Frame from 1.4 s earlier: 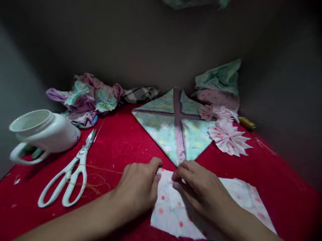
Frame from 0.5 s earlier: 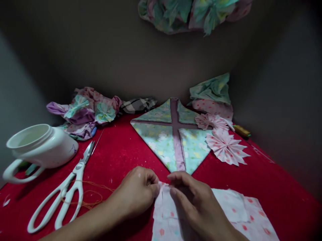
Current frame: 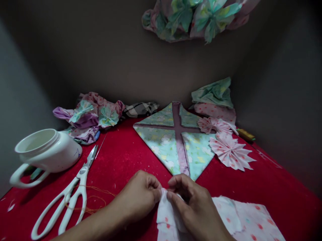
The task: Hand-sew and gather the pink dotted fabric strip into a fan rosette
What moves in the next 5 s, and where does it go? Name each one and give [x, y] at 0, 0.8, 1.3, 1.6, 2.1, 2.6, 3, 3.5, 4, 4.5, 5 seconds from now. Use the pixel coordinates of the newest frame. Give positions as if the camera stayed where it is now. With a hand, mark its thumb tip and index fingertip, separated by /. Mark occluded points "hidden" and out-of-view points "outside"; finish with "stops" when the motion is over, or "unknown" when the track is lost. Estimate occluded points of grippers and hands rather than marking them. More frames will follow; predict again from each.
pink dotted fabric strip: [220, 220] [195, 222] [199, 219] [198, 217] [197, 216] [199, 218] [202, 218] [215, 232] [217, 238] stops
left hand: [162, 194]/[160, 203] [163, 192]/[161, 199] [163, 192]/[161, 200] [164, 192]/[160, 200] [163, 192]/[161, 200] [161, 194]/[160, 202] [163, 190]/[159, 200] [165, 187]/[161, 195] [168, 188]/[161, 192] [167, 187]/[161, 194] [168, 189]/[163, 197]
right hand: [172, 193]/[168, 189] [189, 200]/[184, 190] [217, 213]/[218, 220] [222, 217]/[223, 225] [219, 210]/[220, 212] [220, 203]/[219, 203] [227, 205]/[233, 216] [232, 203]/[209, 187] [251, 220]/[228, 199] [272, 239]/[269, 232] [266, 218]/[263, 217]

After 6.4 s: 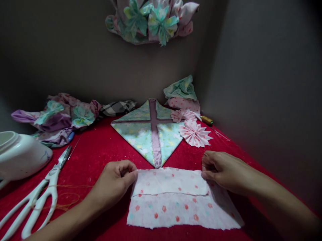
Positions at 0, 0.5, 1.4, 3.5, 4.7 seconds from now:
pink dotted fabric strip: [179, 199] [178, 198] [174, 188] [172, 200] [169, 197]
left hand: [138, 171]/[136, 179] [138, 172]/[136, 181] [135, 169]/[134, 176] [139, 214]/[139, 227] [138, 182]/[137, 192]
right hand: [208, 173]/[208, 174] [209, 171]/[202, 172] [200, 160]/[202, 166] [176, 181]/[174, 190] [170, 184]/[182, 196]

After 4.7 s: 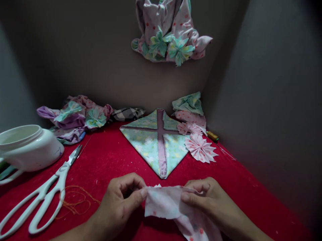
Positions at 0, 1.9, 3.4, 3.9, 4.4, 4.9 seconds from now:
pink dotted fabric strip: [177, 209] [183, 219] [175, 215] stops
right hand: [179, 195]/[189, 210] [187, 175]/[195, 209] [176, 206]/[179, 205] [177, 205]/[176, 204] [178, 205]/[178, 205] [185, 204]/[181, 203]

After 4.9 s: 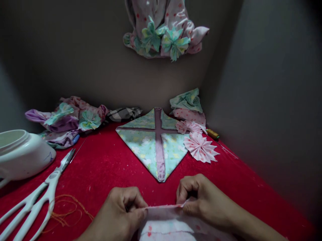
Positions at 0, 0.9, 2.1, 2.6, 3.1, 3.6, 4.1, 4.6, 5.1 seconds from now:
pink dotted fabric strip: [174, 225] [165, 223] [162, 217] [163, 218] [165, 221] [165, 223] [162, 221] [166, 230] [162, 232]
left hand: [146, 211]/[144, 218] [145, 212]/[146, 218] [143, 208]/[141, 210] [144, 208]/[142, 210] [144, 206]/[143, 209] [144, 208]/[142, 216] [140, 209]/[141, 218] [155, 223]/[151, 230] [158, 214]/[155, 219]
right hand: [184, 210]/[180, 209] [196, 212]/[184, 223] [175, 197]/[180, 201] [181, 187]/[183, 200] [182, 187]/[182, 200] [175, 202]/[173, 202] [181, 199]/[183, 209] [165, 223]/[169, 222] [163, 204]/[167, 214]

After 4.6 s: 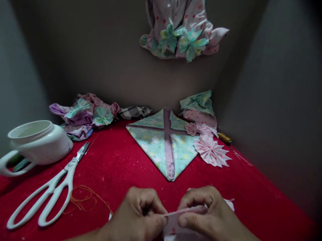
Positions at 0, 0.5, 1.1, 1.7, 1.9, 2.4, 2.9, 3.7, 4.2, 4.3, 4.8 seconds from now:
pink dotted fabric strip: [179, 226] [175, 227] [179, 229] [185, 232] [190, 233] [186, 236] [185, 232] [183, 220] [178, 211] [178, 211] [181, 212]
left hand: [168, 218]/[163, 224] [171, 210]/[166, 214] [167, 204]/[164, 206] [163, 205]/[163, 206] [163, 208]/[163, 208] [165, 207]/[165, 207] [166, 207]/[163, 207] [157, 195]/[161, 188] [156, 194]/[156, 213] [155, 194]/[155, 215] [156, 200]/[159, 216]
right hand: [177, 219]/[180, 219] [175, 201]/[179, 211] [167, 202]/[172, 211] [178, 201]/[176, 204] [183, 205]/[188, 212] [163, 203]/[167, 213] [164, 202]/[169, 212] [165, 197]/[171, 210] [165, 195]/[173, 208] [166, 194]/[173, 208] [166, 195]/[172, 206]

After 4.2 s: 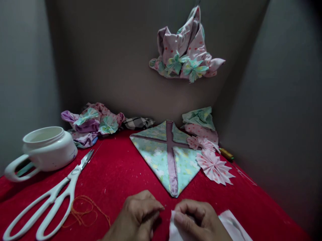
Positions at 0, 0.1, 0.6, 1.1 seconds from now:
left hand: [161, 210]/[160, 233] [159, 210]/[159, 234] [160, 217]/[162, 236] [160, 217]/[163, 237]

